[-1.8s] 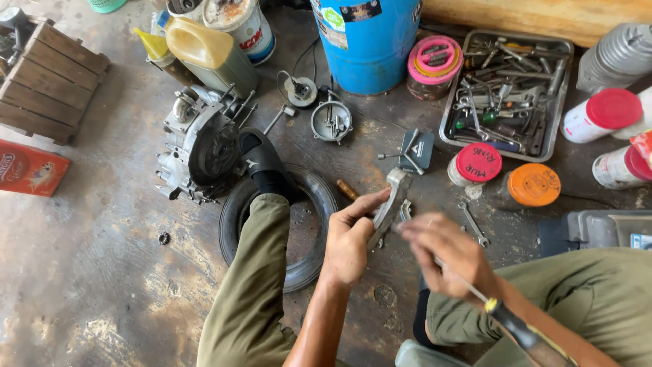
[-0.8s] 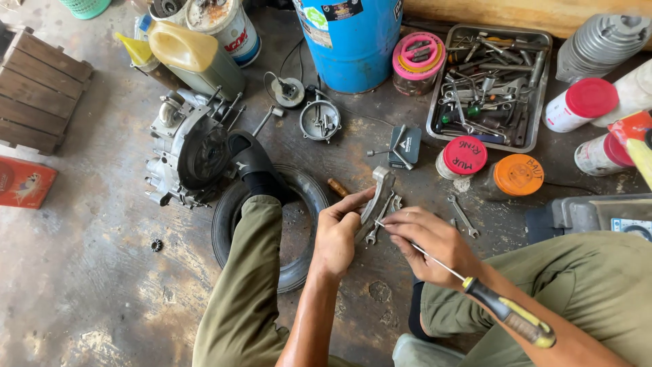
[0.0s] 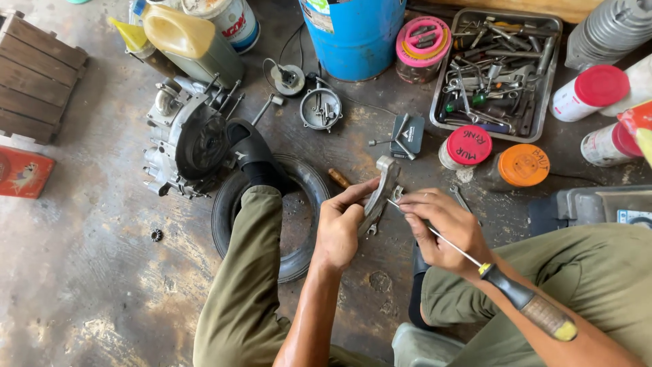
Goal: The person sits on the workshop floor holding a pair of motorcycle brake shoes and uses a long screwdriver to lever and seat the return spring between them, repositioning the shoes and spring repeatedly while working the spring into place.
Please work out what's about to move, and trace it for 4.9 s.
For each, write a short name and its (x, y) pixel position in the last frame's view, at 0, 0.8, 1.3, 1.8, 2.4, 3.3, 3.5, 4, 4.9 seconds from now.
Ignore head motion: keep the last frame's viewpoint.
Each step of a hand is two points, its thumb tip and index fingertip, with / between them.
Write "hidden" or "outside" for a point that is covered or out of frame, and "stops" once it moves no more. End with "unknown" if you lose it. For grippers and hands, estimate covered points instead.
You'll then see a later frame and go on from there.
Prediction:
long screwdriver with black and yellow handle: (485, 269) (485, 266) (489, 261) (487, 269) (485, 276) (490, 270) (493, 261) (496, 256) (490, 267)

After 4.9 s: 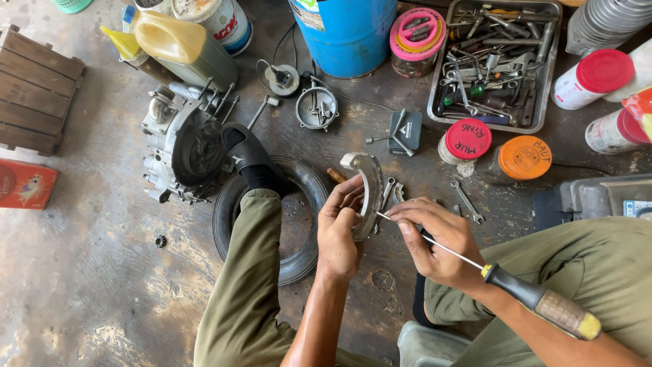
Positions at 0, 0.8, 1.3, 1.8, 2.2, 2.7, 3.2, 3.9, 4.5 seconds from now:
curved metal brake shoe: (372, 189) (372, 188) (372, 189) (371, 189) (365, 180) (365, 178) (364, 178) (363, 187) (372, 193)
long screwdriver with black and yellow handle: (487, 271) (481, 277) (514, 268) (508, 270) (489, 267) (487, 273) (482, 268) (498, 251) (500, 255)
left hand: (358, 218)/(365, 175) (357, 218)/(365, 176) (358, 220)/(365, 180) (353, 221)/(364, 182) (357, 201)/(353, 176) (370, 200)/(359, 169) (363, 197)/(357, 171) (374, 204)/(357, 173) (381, 207)/(377, 186)
right hand: (403, 222)/(392, 219) (398, 227)/(391, 225) (425, 208)/(416, 202) (421, 215)/(412, 205) (410, 212)/(392, 205) (421, 209)/(400, 192) (429, 198)/(406, 182) (407, 210)/(402, 200) (408, 210)/(404, 206)

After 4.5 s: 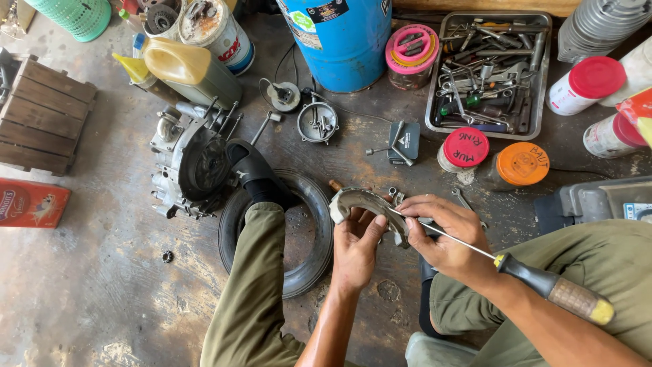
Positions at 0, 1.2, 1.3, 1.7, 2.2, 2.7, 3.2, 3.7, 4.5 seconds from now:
long screwdriver with black and yellow handle: (499, 261) (500, 266) (492, 269) (500, 269) (507, 255) (511, 259) (511, 262) (505, 268) (510, 271)
left hand: (383, 217)/(378, 196) (389, 225)/(387, 206) (391, 225)/(389, 207) (388, 225)/(385, 208) (390, 224)/(386, 215) (393, 231)/(388, 210) (394, 235)/(391, 201) (395, 234)/(393, 205) (396, 233)/(394, 208)
right hand: (408, 219)/(404, 215) (408, 221)/(404, 218) (406, 221)/(402, 219) (407, 223)/(404, 221) (410, 220)/(409, 218) (411, 223)/(410, 221) (411, 221)/(408, 219) (410, 221)/(407, 220) (410, 222)/(416, 226)

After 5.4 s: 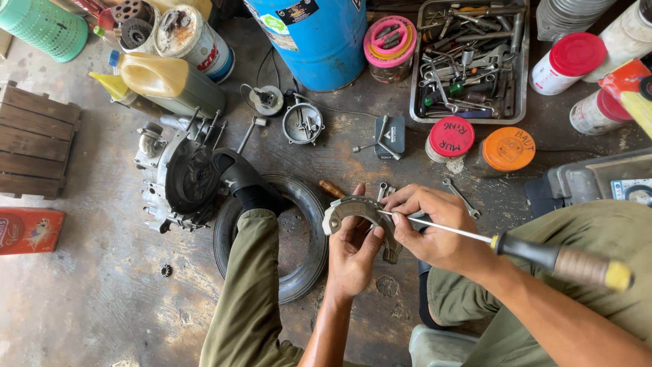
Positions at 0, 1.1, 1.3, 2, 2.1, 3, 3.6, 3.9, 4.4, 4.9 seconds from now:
curved metal brake shoe: (366, 209) (366, 211) (366, 211) (353, 206) (353, 206) (367, 220) (369, 221) (367, 220) (364, 216) (351, 208)
long screwdriver with black and yellow handle: (496, 243) (493, 253) (491, 252) (522, 236) (516, 239) (479, 249) (476, 239) (486, 231) (481, 246) (486, 247)
left hand: (381, 231)/(377, 207) (374, 229)/(375, 206) (374, 230)/(373, 204) (359, 233)/(358, 189) (361, 235)/(357, 189) (356, 237)/(369, 207) (355, 238)/(366, 206) (353, 238)/(367, 208) (356, 233)/(361, 200) (358, 224)/(354, 199)
right hand: (393, 215)/(400, 219) (394, 226)/(399, 226) (394, 226)/(399, 226) (403, 224)/(409, 218) (399, 225)/(404, 222) (386, 234)/(390, 234) (385, 243)/(387, 242) (386, 234)/(390, 235) (386, 235)/(391, 235) (389, 222)/(393, 224)

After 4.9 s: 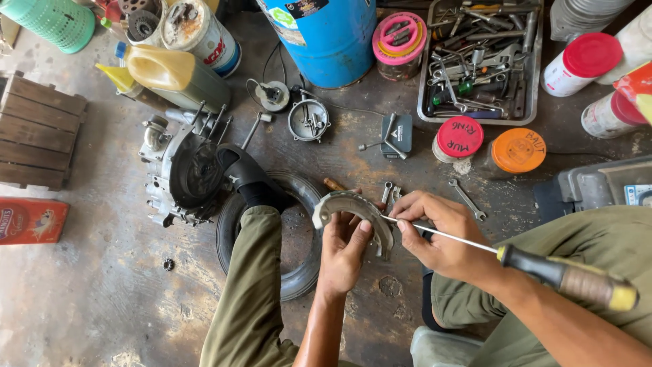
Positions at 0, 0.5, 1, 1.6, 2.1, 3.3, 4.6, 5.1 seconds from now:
curved metal brake shoe: (361, 207) (357, 208) (355, 213) (356, 213) (356, 214) (359, 212) (355, 212) (343, 207)
long screwdriver with black and yellow handle: (502, 254) (505, 267) (503, 273) (505, 274) (503, 276) (524, 269) (493, 293) (483, 279)
left hand: (367, 224)/(364, 199) (368, 223)/(359, 198) (370, 226)/(355, 200) (367, 227)/(353, 203) (365, 225)/(351, 201) (368, 228)/(355, 191) (363, 216)/(354, 197) (359, 212)/(347, 193)
right hand: (400, 223)/(405, 225) (400, 227)/(401, 225) (396, 227)/(400, 228) (397, 226)/(404, 229) (397, 226)/(402, 230) (414, 222)/(414, 212) (393, 232)/(392, 228) (396, 225)/(393, 217)

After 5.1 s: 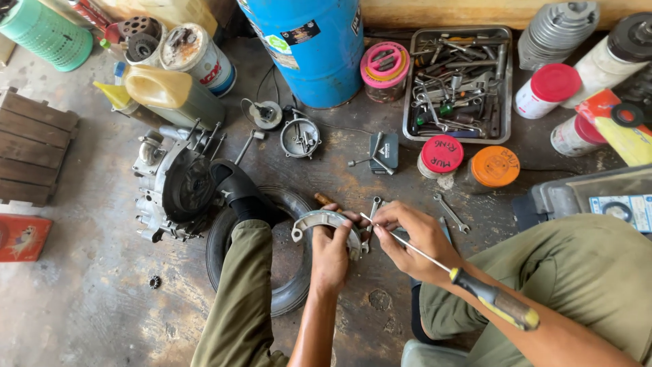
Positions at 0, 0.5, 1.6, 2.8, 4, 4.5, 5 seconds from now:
curved metal brake shoe: (330, 218) (323, 214) (337, 229) (306, 218) (285, 213) (314, 213) (322, 228)
long screwdriver with black and yellow handle: (454, 274) (433, 184) (396, 201) (441, 186) (456, 165) (472, 167) (446, 222)
left hand: (345, 222)/(334, 205) (321, 208)/(325, 202) (367, 232)/(362, 231) (333, 229)/(314, 206) (230, 230)/(271, 199) (273, 238)/(289, 201) (287, 240)/(326, 203)
right hand: (378, 228)/(376, 222) (378, 191)/(368, 192) (366, 203)/(358, 205) (378, 159)/(369, 157) (380, 203)/(389, 203) (387, 185)/(391, 184) (342, 239)/(348, 235)

